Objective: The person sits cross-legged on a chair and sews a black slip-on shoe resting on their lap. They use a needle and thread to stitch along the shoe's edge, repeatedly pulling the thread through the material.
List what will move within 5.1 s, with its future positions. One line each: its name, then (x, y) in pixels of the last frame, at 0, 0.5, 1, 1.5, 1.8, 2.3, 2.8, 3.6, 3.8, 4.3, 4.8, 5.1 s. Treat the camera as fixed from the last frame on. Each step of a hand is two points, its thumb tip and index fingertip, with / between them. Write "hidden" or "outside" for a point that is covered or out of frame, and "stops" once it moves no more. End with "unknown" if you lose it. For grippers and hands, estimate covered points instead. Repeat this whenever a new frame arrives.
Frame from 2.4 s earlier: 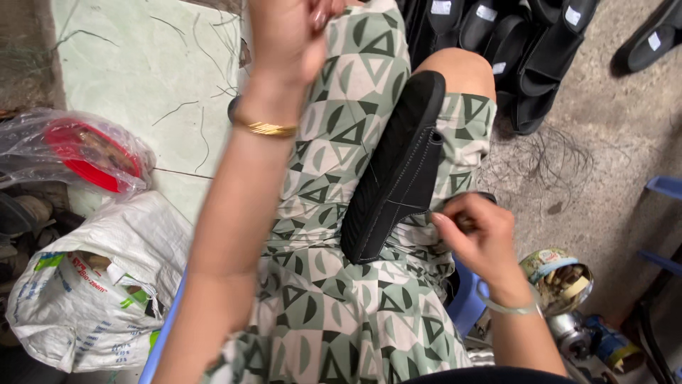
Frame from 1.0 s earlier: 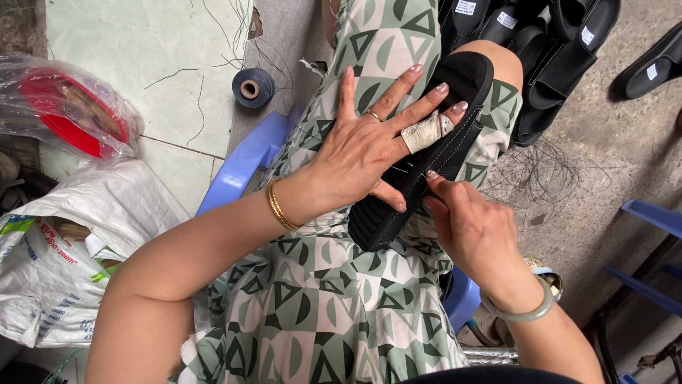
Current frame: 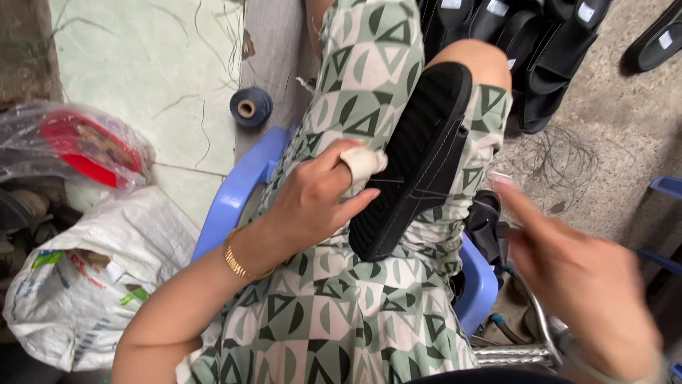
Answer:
wooden-handled sewing awl: (514, 197) (465, 217) (652, 220) (478, 245) (602, 197) (454, 204) (431, 188) (430, 192) (437, 197) (497, 235) (436, 204) outside
strand of sewing thread: (410, 190) (401, 186) (391, 196) (384, 178) (389, 177) (385, 173) (385, 173) (393, 171) (388, 180) (401, 180) (400, 191) (399, 196)
left hand: (377, 197)/(364, 176) (324, 159)/(309, 158) (227, 83)/(244, 103) (237, 10)/(236, 37) (218, 76)/(209, 67) (390, 224)/(429, 117) (394, 218)/(435, 114) (382, 191)/(395, 161) (380, 196)/(389, 149) (344, 178)/(334, 138) (424, 227)/(397, 141) (411, 235)/(402, 176)
right hand: (511, 243)/(502, 188) (438, 219)/(444, 215) (570, 211)/(579, 185) (503, 223)/(500, 246) (563, 192)/(584, 174) (449, 227)/(429, 183) (433, 212)/(432, 182) (430, 210)/(437, 164) (434, 211)/(440, 167) (496, 244)/(479, 249) (430, 208)/(431, 203) (652, 221)/(670, 223)

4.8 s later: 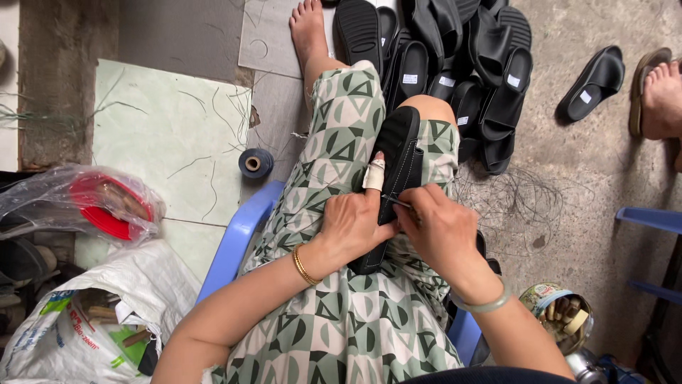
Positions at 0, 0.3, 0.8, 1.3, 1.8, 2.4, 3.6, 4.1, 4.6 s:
wooden-handled sewing awl: (408, 208) (595, 215) (440, 228) (425, 217) (425, 214) (418, 215) (411, 208) (408, 206) (463, 250)
strand of sewing thread: (378, 198) (378, 203) (379, 212) (381, 198) (361, 191) hidden hidden (369, 189) (376, 200)
left hand: (401, 227)/(372, 161) (392, 236)/(377, 181) (351, 240)/(351, 240) (308, 22)/(325, 36) (359, 209)/(353, 139) (393, 239)/(370, 154) (364, 251)/(366, 243) (365, 202)/(366, 169) (361, 207)/(358, 180)
right hand: (404, 212)/(403, 207) (570, 205)/(580, 202) (423, 234)/(426, 225) (404, 209)/(423, 228) (415, 235)/(398, 202) (412, 233)/(394, 203) (408, 221)/(413, 174) (407, 218)/(409, 171) (463, 269)/(454, 247)

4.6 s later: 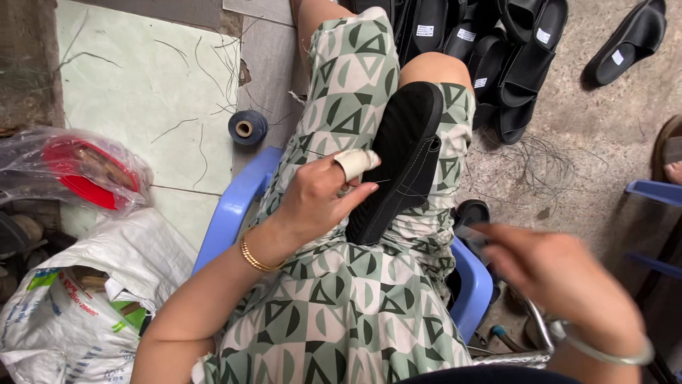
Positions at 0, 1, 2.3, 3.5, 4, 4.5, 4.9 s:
wooden-handled sewing awl: (485, 243) (415, 244) (471, 222) (442, 201) (419, 183) (425, 189) (431, 191)
strand of sewing thread: (389, 185) (380, 178) (398, 188) (376, 169) (376, 169) (381, 171) (385, 172)
left hand: (373, 194)/(370, 163) (334, 167)/(313, 174) (319, 57)/(325, 74) (395, 212)/(426, 116) (397, 206)/(435, 103) (380, 235)/(382, 225) (382, 188)/(380, 160)
right hand: (484, 265)/(475, 239) (411, 241)/(413, 209) (447, 218)/(451, 220) (434, 221)/(419, 184) (418, 202)/(422, 179) (423, 204)/(429, 184) (430, 205)/(430, 158)

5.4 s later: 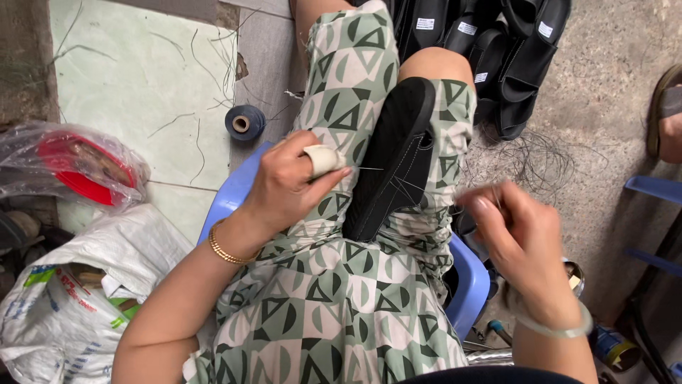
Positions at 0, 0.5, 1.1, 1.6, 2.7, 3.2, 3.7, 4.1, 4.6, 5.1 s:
black slide sandal: (392, 160) (392, 160) (392, 160) (391, 163) (393, 166) (396, 166) (408, 163) (397, 162) stops
wooden-handled sewing awl: (499, 211) (515, 208) (527, 237) (441, 197) (428, 197) (455, 209) (461, 198) (504, 207) (432, 194) (499, 217)
strand of sewing thread: (378, 171) (388, 174) (389, 176) (371, 162) hidden (378, 162) (396, 171) (410, 177) (382, 168) (389, 167)
left hand: (352, 176)/(336, 174) (324, 142)/(331, 133) (275, 6)/(272, 24) (384, 203)/(399, 104) (384, 188)/(387, 121) (367, 168)/(378, 153) (408, 195)/(386, 147) (388, 219)/(346, 224) (363, 175)/(354, 172) outside/(308, 31)
right hand: (466, 214)/(461, 221) (476, 212)/(482, 226) (548, 209)/(547, 215) (435, 217)/(416, 178) (445, 268)/(452, 228) (472, 339)/(468, 330) (452, 211)/(448, 159) (476, 219)/(469, 227) (418, 206)/(424, 208) (472, 218)/(480, 232)

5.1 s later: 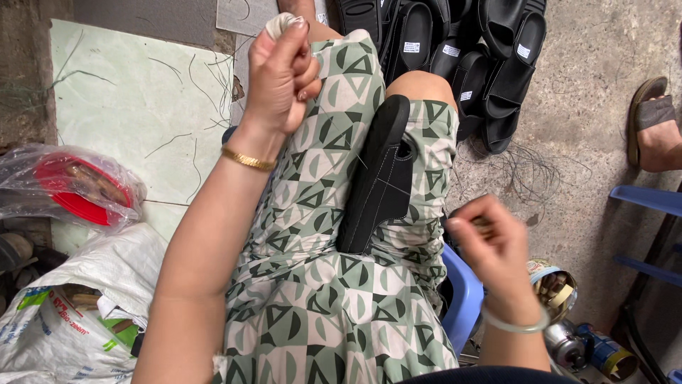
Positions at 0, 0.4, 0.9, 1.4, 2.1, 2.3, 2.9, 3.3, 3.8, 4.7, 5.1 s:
black slide sandal: (379, 175) (379, 175) (379, 171) (385, 173) (394, 173) (389, 175) stops
wooden-handled sewing awl: (482, 224) (506, 220) (432, 195) (432, 188) (428, 193) (417, 189) (475, 260) (433, 200) (499, 230) (441, 190) (450, 193)
strand of sewing thread: (378, 179) (382, 180) (365, 168) (370, 167) (377, 167) (379, 167) (401, 184) (377, 180) (388, 169) (372, 166) (372, 166)
left hand: (301, 27)/(300, 55) (288, 103)/(275, 69) (380, 209)/(400, 99) (394, 210)/(412, 105) (369, 225)/(367, 211) (370, 186)/(380, 166) (391, 206)/(366, 181) (352, 192)/(342, 193) (290, 17)/(296, 43) (385, 205)/(403, 96) (391, 206)/(409, 100)
right hand: (458, 226)/(466, 239) (490, 214)/(493, 182) (424, 216)/(405, 180) (434, 207)/(412, 158) (419, 203)/(427, 163) (413, 201)/(417, 159) (469, 251)/(489, 261) (414, 207)/(414, 200) (533, 226)/(524, 225) (434, 211)/(414, 175) (442, 216)/(418, 172)

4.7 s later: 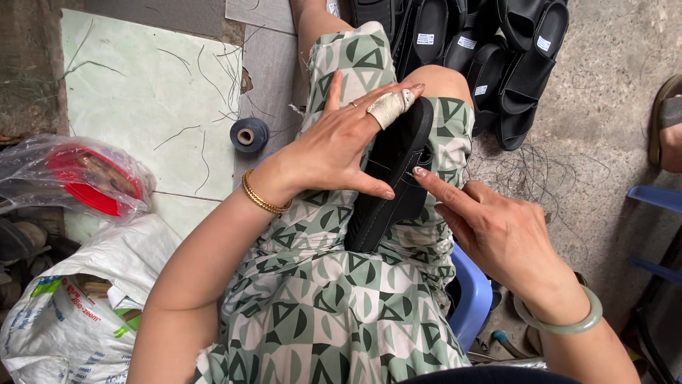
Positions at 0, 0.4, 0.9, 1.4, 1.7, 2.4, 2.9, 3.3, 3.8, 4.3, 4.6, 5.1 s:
wooden-handled sewing awl: (453, 194) (463, 197) (423, 182) (428, 187) (463, 204) (449, 198) (504, 230) (541, 188) (455, 190) (458, 185) (431, 174) (433, 178)
strand of sewing thread: (379, 165) (379, 165) (379, 165) (386, 161) (420, 177) (395, 174) (406, 153) (396, 163) (386, 154) (386, 154) (392, 157) (401, 161)
left hand: (394, 207)/(416, 95) (400, 208)/(422, 98) (404, 205)/(421, 102) (376, 175)/(388, 157) (409, 200)/(391, 146) (357, 189)/(345, 186) (335, 5)/(342, 26) (292, 7)/(290, 24) (399, 202)/(418, 94) (413, 209)/(435, 100) (414, 203)/(430, 100) (387, 181)/(398, 168)
right hand: (444, 214)/(425, 177) (453, 219)/(429, 174) (416, 200)/(428, 158) (427, 201)/(433, 164) (459, 216)/(446, 162) (427, 205)/(425, 194) (532, 214)/(528, 219) (516, 189)/(525, 183) (447, 213)/(426, 170) (457, 206)/(441, 150) (424, 197)/(436, 146) (432, 198)/(439, 155)

